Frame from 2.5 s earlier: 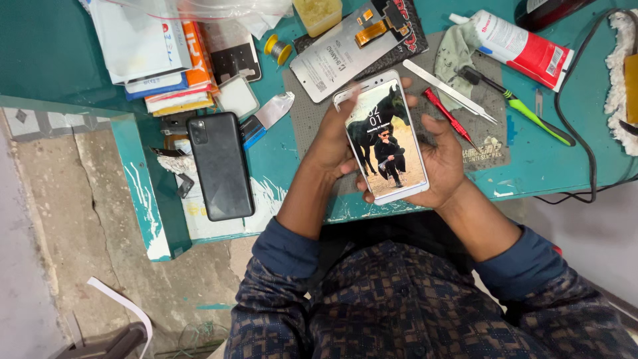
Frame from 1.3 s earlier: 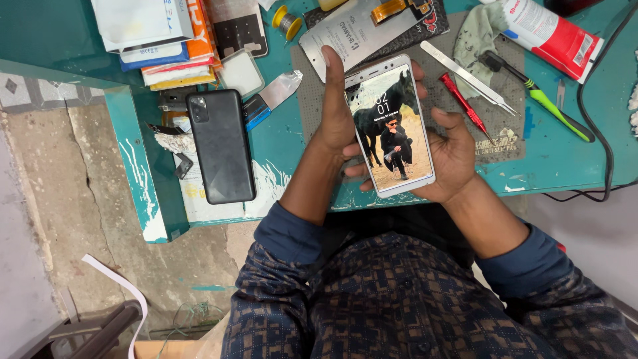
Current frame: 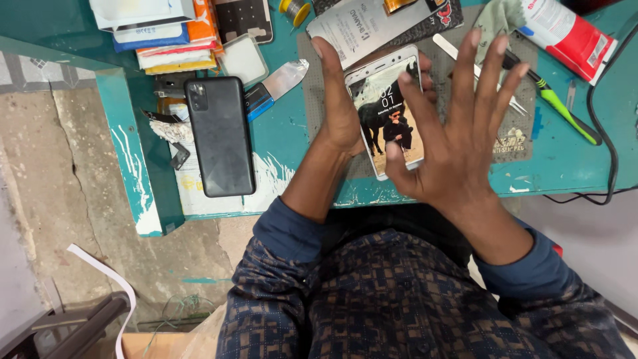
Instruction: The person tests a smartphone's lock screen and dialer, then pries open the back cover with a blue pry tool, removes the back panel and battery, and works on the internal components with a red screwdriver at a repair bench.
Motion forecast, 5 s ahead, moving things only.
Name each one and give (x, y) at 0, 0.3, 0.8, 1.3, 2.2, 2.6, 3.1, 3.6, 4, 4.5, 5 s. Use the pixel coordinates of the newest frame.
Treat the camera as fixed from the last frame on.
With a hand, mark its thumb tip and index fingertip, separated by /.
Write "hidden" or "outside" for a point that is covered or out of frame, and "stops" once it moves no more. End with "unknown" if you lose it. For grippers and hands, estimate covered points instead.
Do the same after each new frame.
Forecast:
white smartphone with cracked screen: (387, 112) (384, 111) (381, 106) (379, 108) (387, 105) (388, 91) (390, 119) (381, 120) (379, 138) (383, 145) (407, 176)
left hand: (307, 45)/(410, 59) (296, 44)/(406, 46) (289, 43)/(402, 52) (286, 47)/(403, 59) (352, 48)/(406, 46) (417, 96)/(412, 82) (398, 141)/(403, 115) (366, 95)/(399, 45) (352, 70)/(396, 59) (339, 62)/(407, 82) (331, 74)/(437, 100)
right hand: (391, 137)/(402, 80) (384, 175)/(386, 125) (386, 176)/(392, 128) (385, 170)/(386, 121) (430, 111)/(376, 108) (431, 103)/(386, 90) (406, 146)/(413, 123) (404, 133)/(390, 135) (425, 124)/(359, 138) (420, 125)/(354, 128) (458, 154)/(370, 159)

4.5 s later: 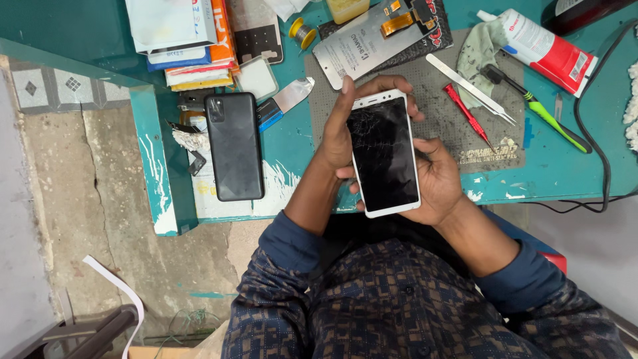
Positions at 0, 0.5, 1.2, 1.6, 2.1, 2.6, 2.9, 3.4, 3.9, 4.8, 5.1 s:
white smartphone with cracked screen: (383, 154) (403, 180) (405, 203) (404, 204) (415, 201) (438, 193) (444, 194) (452, 178) (451, 179) (446, 171) (418, 185)
left hand: (342, 79)/(404, 96) (333, 88)/(429, 110) (319, 117)/(445, 131) (314, 116)/(436, 136) (349, 170)/(413, 77) (451, 321)/(419, 183) (441, 353)/(409, 194) outside/(453, 230) (463, 358)/(461, 230) (410, 262)/(364, 151) (366, 196)/(388, 193)
right hand: (418, 136)/(356, 139) (451, 159)/(370, 165) (467, 181)/(373, 181) (466, 181)/(370, 183) (512, 175)/(385, 188) (554, 185)/(430, 166) (566, 191)/(440, 180) (573, 179)/(447, 152) (566, 187)/(455, 160) (567, 163)/(418, 154) (525, 167)/(396, 172)

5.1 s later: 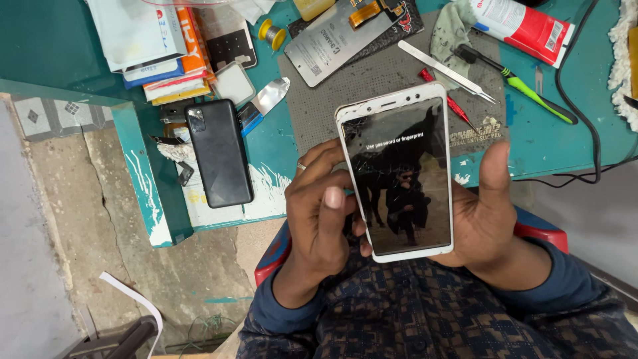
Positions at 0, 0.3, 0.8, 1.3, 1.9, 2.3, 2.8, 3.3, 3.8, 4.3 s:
white smartphone with cracked screen: (399, 174) (409, 163) (413, 162) (413, 161) (412, 158) (398, 201) (396, 178) (387, 143) (370, 181) (377, 182)
left hand: (342, 189)/(368, 185) (381, 239)/(382, 178) (382, 268)/(384, 185) (431, 288)/(383, 189) (442, 281)/(419, 205) (307, 271)/(307, 135) (330, 125)/(353, 83) (334, 97)/(355, 60) (293, 98)/(385, 100) (302, 98)/(395, 111)
right hand: (505, 145)/(374, 163) (525, 138)/(388, 154) (526, 138)/(390, 159) (526, 138)/(393, 141) (520, 141)/(408, 136) (486, 150)/(363, 185) (484, 121)/(356, 154) (447, 99)/(354, 121) (434, 134)/(339, 165) (454, 142)/(351, 171)

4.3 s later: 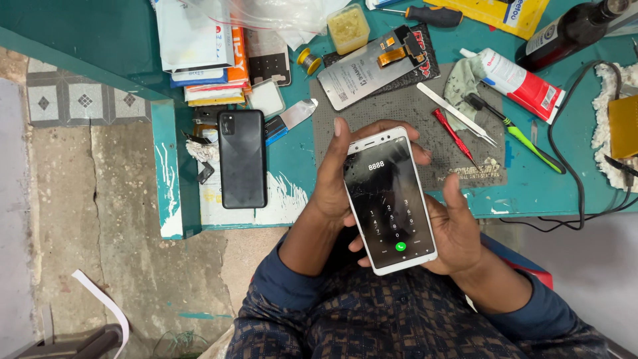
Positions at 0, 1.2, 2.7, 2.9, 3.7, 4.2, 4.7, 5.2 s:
white smartphone with cracked screen: (389, 201) (376, 197) (374, 194) stops
left hand: (332, 118)/(411, 141) (300, 111)/(397, 131) (303, 115)/(392, 133) (304, 114)/(393, 132) (300, 116)/(389, 133) stops
right hand: (461, 174)/(363, 190) (409, 251)/(387, 180) (432, 307)/(397, 251) (409, 298)/(383, 258) (423, 301)/(396, 262) (431, 303)/(405, 260) (429, 284)/(409, 252) (423, 287)/(403, 256)

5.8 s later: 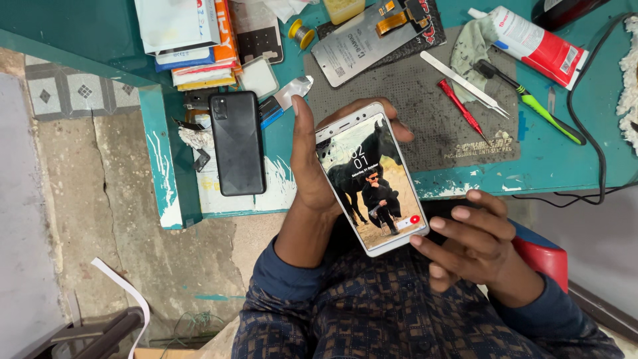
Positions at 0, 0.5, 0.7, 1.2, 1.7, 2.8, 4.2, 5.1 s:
white smartphone with cracked screen: (371, 179) (371, 180) (373, 181) (373, 181) (372, 181) (370, 180) (368, 182) (379, 162)
left hand: (290, 100)/(389, 115) (295, 102)/(392, 116) (300, 103)/(395, 116) (298, 103)/(392, 116) (297, 102)/(392, 112) (293, 101)/(389, 115) (296, 105)/(389, 116) (298, 104)/(376, 90)
right hand: (431, 273)/(409, 241) (424, 274)/(402, 236) (412, 251)/(392, 199) (416, 242)/(397, 200) (410, 236)/(398, 194) (442, 279)/(431, 234) (412, 246)/(397, 204) (404, 227)/(389, 189)

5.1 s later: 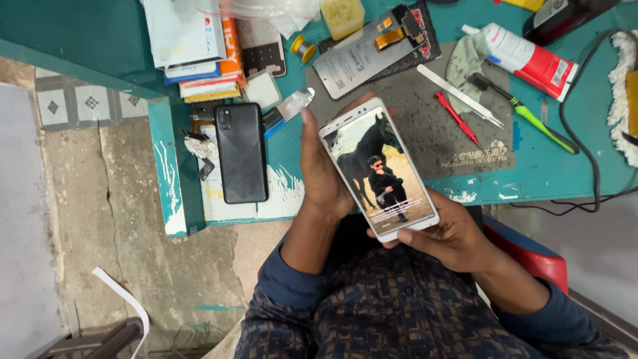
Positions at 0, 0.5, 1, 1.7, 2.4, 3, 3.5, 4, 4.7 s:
white smartphone with cracked screen: (379, 171) (381, 154) (384, 155) (379, 180) (381, 184) (381, 182) (381, 172) stops
left hand: (300, 115)/(375, 102) (401, 175)/(367, 125) (411, 175)/(365, 130) (395, 155)/(382, 136) (403, 160)/(395, 142) (405, 159)/(398, 141) (360, 121)/(387, 102) (307, 112)/(392, 104) (308, 114)/(397, 107)
right hand: (404, 234)/(388, 197) (398, 204)/(396, 167) (415, 175)/(410, 154) (421, 172)/(397, 175) (418, 173)/(392, 175) (420, 171)/(395, 174) (446, 164)/(402, 157) (417, 185)/(402, 153) (462, 163)/(407, 150)

